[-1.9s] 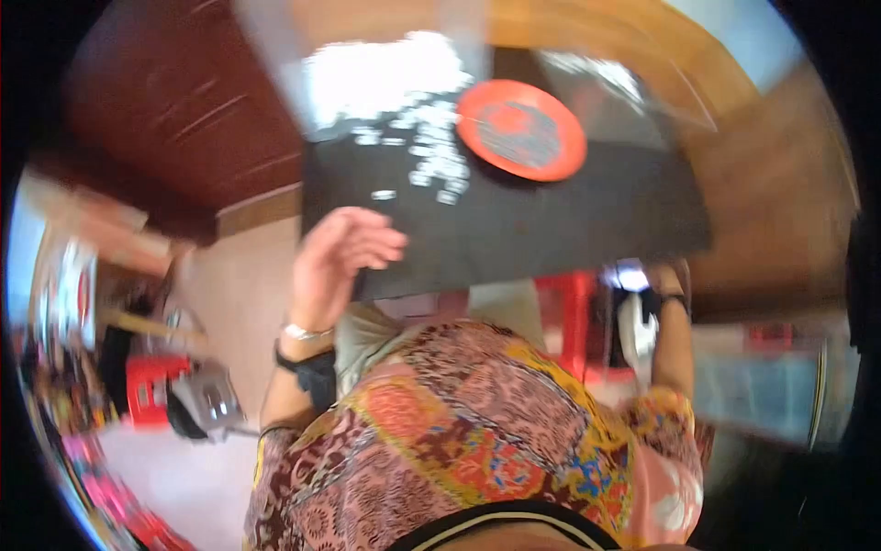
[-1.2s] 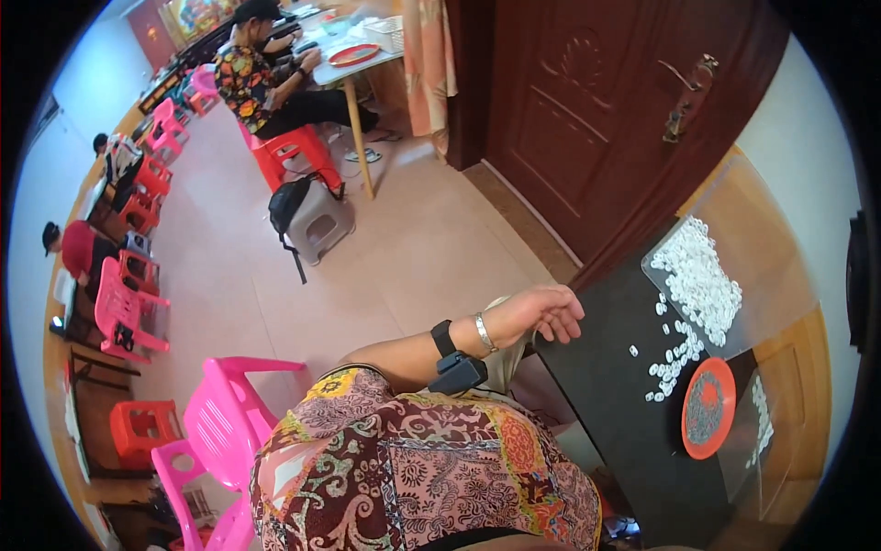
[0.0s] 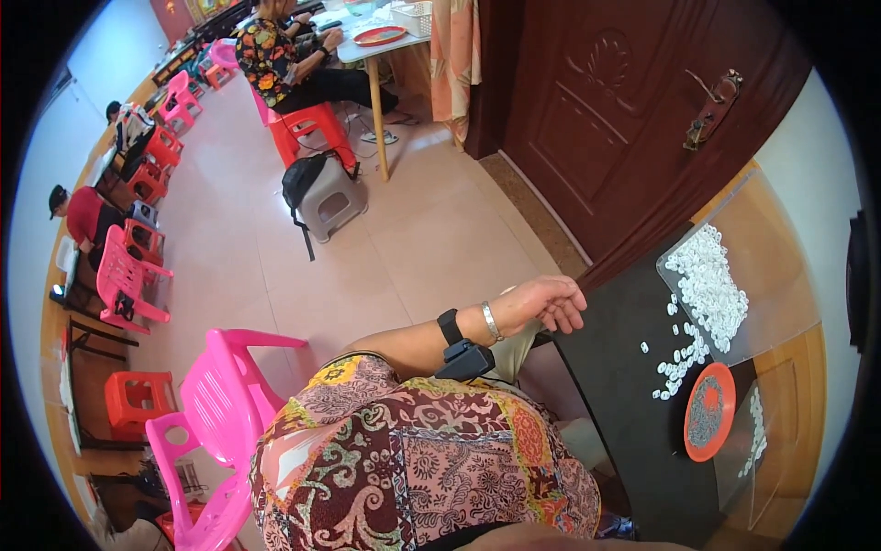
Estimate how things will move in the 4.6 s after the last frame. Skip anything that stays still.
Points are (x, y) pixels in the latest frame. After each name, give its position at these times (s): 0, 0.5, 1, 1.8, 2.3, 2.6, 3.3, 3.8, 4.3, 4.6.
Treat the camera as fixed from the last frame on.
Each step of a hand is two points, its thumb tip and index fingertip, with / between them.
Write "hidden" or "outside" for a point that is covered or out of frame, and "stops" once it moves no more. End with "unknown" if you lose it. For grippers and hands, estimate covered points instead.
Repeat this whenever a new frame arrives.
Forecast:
small white plastic two-hole base: (644, 347) (644, 347) (644, 347) (644, 347) (644, 347) (644, 347) (674, 349) (692, 350) (693, 344) (687, 343)
left hand: (573, 285)/(581, 308) (560, 273)/(568, 295) (578, 287)/(587, 311) (582, 293)/(590, 318) (658, 301)/(663, 332) (691, 287)/(697, 312) (667, 284)/(669, 301) (676, 331)/(665, 354) (683, 334)/(677, 341) (677, 335)/(673, 341)
right hand: (629, 496)/(647, 490) (601, 543)/(622, 535) (617, 537)/(633, 538) outside (649, 548)/(649, 549) (669, 434)/(677, 424) (635, 341)/(641, 341) (684, 358)/(689, 354) (684, 355)/(688, 347) (679, 354)/(685, 345)

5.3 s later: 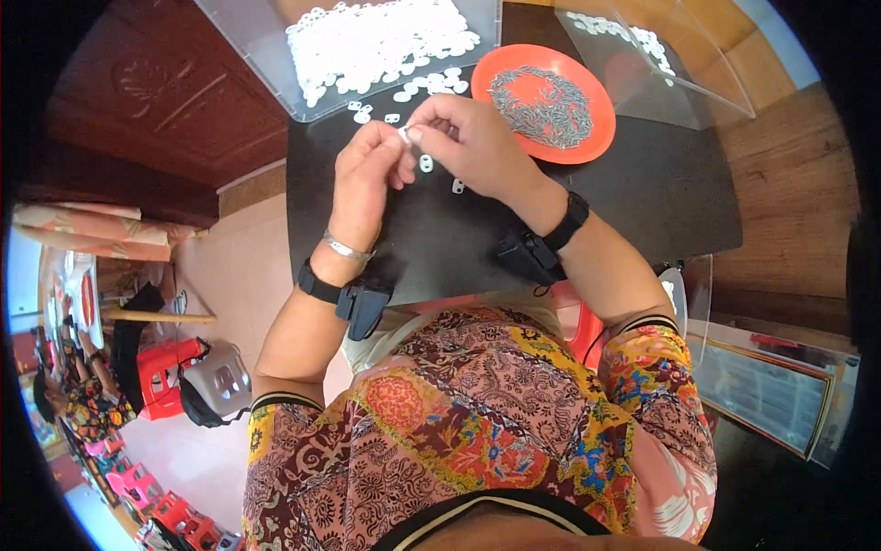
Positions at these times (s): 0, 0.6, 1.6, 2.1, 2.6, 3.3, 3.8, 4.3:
small white plastic two-hole base: (405, 134) (404, 140) (394, 131) (382, 124) (394, 133) (403, 142) stops
small metal pin: hidden hidden hidden (541, 63) (423, 144) (413, 137) (413, 142) (421, 140)
left hand: (395, 135)/(404, 149) (403, 143)/(411, 154) (393, 134)/(393, 147) (381, 127)/(386, 139) (391, 137)/(398, 147) (402, 143)/(407, 155) (405, 145)/(407, 159) (408, 149)/(412, 161)
right hand: (415, 136)/(417, 135) (414, 144)/(421, 143) (533, 84)/(533, 77) (541, 71)/(548, 71) (434, 145)/(436, 145) (426, 129)/(431, 133) (425, 137)/(430, 136) (429, 136)/(436, 135)

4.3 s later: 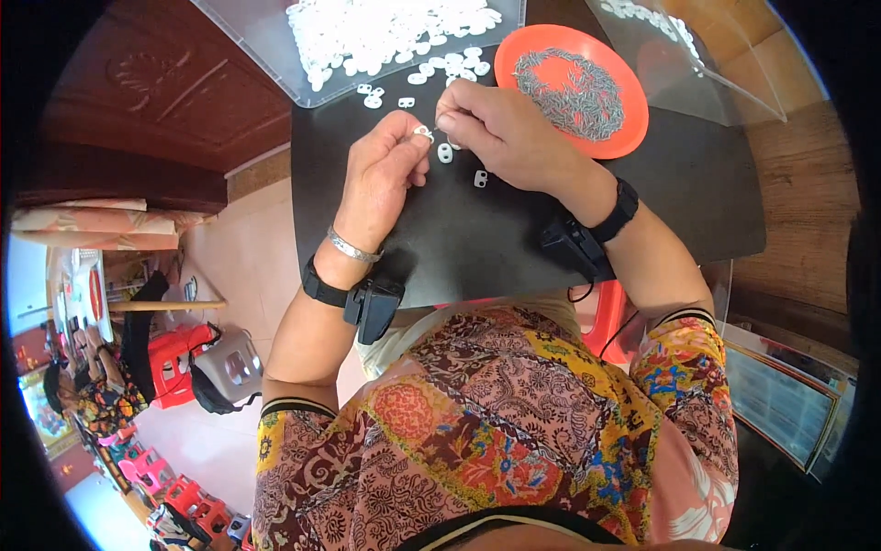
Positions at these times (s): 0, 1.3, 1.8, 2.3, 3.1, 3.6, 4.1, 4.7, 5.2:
small white plastic two-hole base: (423, 132) (424, 134) (424, 136) (430, 135) (383, 103) (405, 116) (425, 126) (384, 104) (393, 112)
white oval plastic cover: (445, 153) (445, 153) (445, 153) (445, 153) (445, 153) (445, 153) (445, 153) (445, 153) (443, 116)
left hand: (422, 138)/(426, 152) (423, 138)/(427, 151) (423, 141)/(428, 153) (431, 141)/(438, 156) (383, 108)/(391, 118) (404, 120)/(410, 133) (427, 131)/(429, 146) (384, 110)/(394, 123) (389, 114)/(399, 127)
right hand: (444, 123)/(452, 122) (441, 127)/(449, 126) (443, 128)/(451, 129) (444, 130)/(454, 130) (449, 150)/(439, 135) (438, 122)/(431, 105) (442, 125)/(442, 120) (450, 132)/(441, 115) (452, 124)/(455, 112)

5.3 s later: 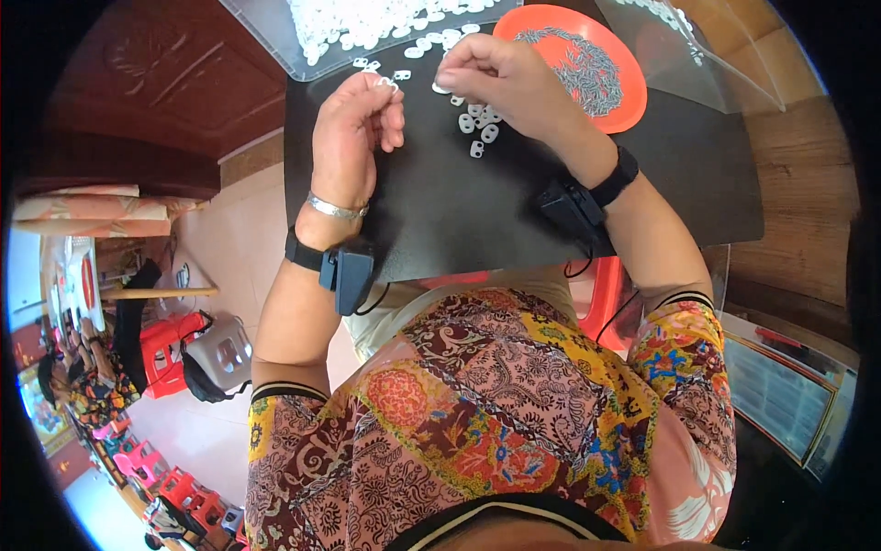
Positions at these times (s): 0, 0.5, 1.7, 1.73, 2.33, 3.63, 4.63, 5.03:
small white plastic two-hole base: (387, 83) (384, 92) (396, 100) (396, 101) (406, 105) (413, 105) (423, 110) (417, 116)
white oval plastic cover: (440, 88) (419, 93) (424, 84) (424, 83) (425, 84) (418, 94) (424, 106) (418, 112)
left hand: (383, 87)/(394, 98) (384, 91)/(401, 97) (396, 98)/(410, 107) (397, 99)/(410, 108) (406, 104)/(415, 113) (407, 102)/(418, 113) (402, 94)/(428, 108) (400, 100)/(423, 114)
right hand: (445, 86)/(445, 77) (430, 98)/(417, 85) (438, 83)/(428, 72) (438, 82)/(428, 72) (442, 82)/(429, 75) (426, 115)/(421, 91) (431, 117)/(419, 95) (422, 119)/(418, 102)

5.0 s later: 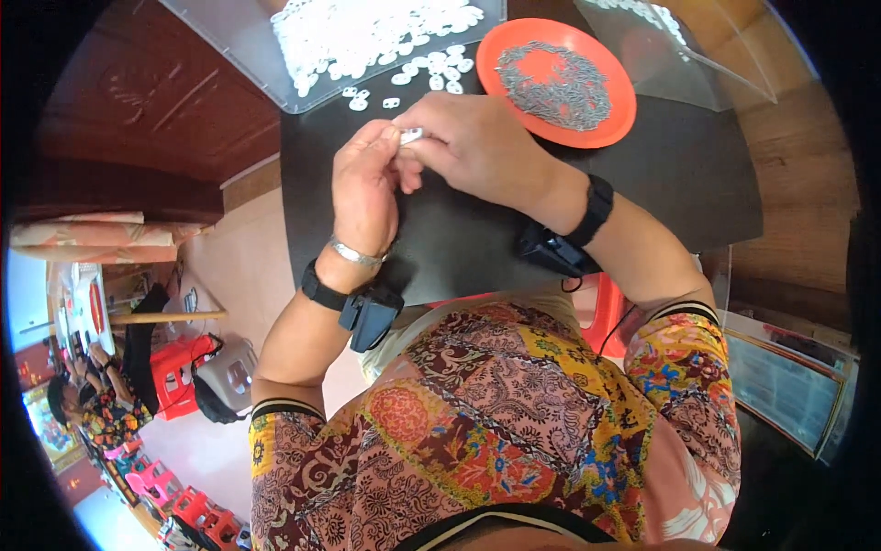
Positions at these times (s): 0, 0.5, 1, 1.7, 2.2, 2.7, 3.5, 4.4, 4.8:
small white plastic two-hole base: (410, 138) (409, 131) (514, 84) (652, 52) stops
white oval plastic cover: (410, 135) (411, 129) (515, 83) (652, 52) stops
small metal pin: hidden hidden hidden hidden hidden hidden (498, 62) (497, 58) (408, 98)
left hand: (390, 127)/(414, 139) (386, 126)/(406, 143) (345, 100)/(367, 102) (322, 98)/(340, 101) (335, 99)/(352, 98) (374, 111)/(383, 110) (386, 109)/(386, 120) stops
right hand: (412, 144)/(408, 127) (413, 141)/(406, 135) outside (401, 95)/(403, 88) (403, 99)/(399, 88) (382, 112)/(378, 101) (515, 68)/(515, 64) (510, 56)/(513, 51) (421, 99)/(414, 97)

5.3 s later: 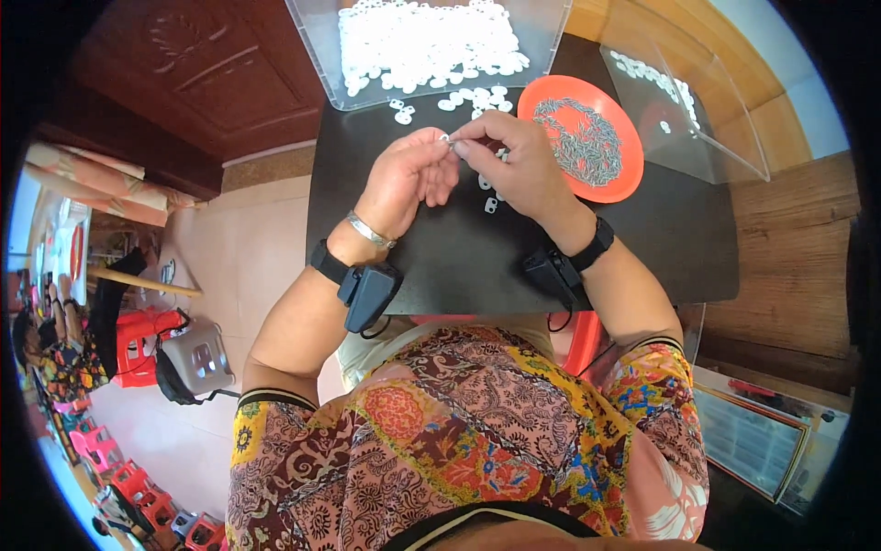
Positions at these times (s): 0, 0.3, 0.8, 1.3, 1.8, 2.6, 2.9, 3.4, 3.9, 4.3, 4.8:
small white plastic two-hole base: (446, 141) (447, 139) (452, 152) (453, 145) (450, 145) (446, 138) (450, 144) (439, 140) (441, 143) (448, 150) (453, 162)
small metal pin: (452, 142) (457, 139) (460, 154) hidden hidden hidden hidden (462, 130) (455, 138) (457, 149) (462, 161)
left hand: (443, 137)/(448, 156) (446, 140)/(451, 156) (453, 154)/(452, 171) (453, 152)/(452, 166) (451, 149)/(452, 166) (447, 144)/(446, 159) (450, 148)/(451, 163) (440, 147)/(438, 162) (440, 150)/(441, 164) (447, 155)/(447, 170) (453, 172)/(443, 174)
right hand: (464, 145)/(459, 140) (470, 140)/(465, 139) (473, 156)/(472, 152) (474, 145)/(487, 154) (474, 140)/(489, 150) (471, 137)/(476, 136) (480, 133)/(492, 149) (471, 132)/(475, 126) (472, 136)/(467, 130) (470, 147)/(467, 141) (473, 158)/(478, 156)

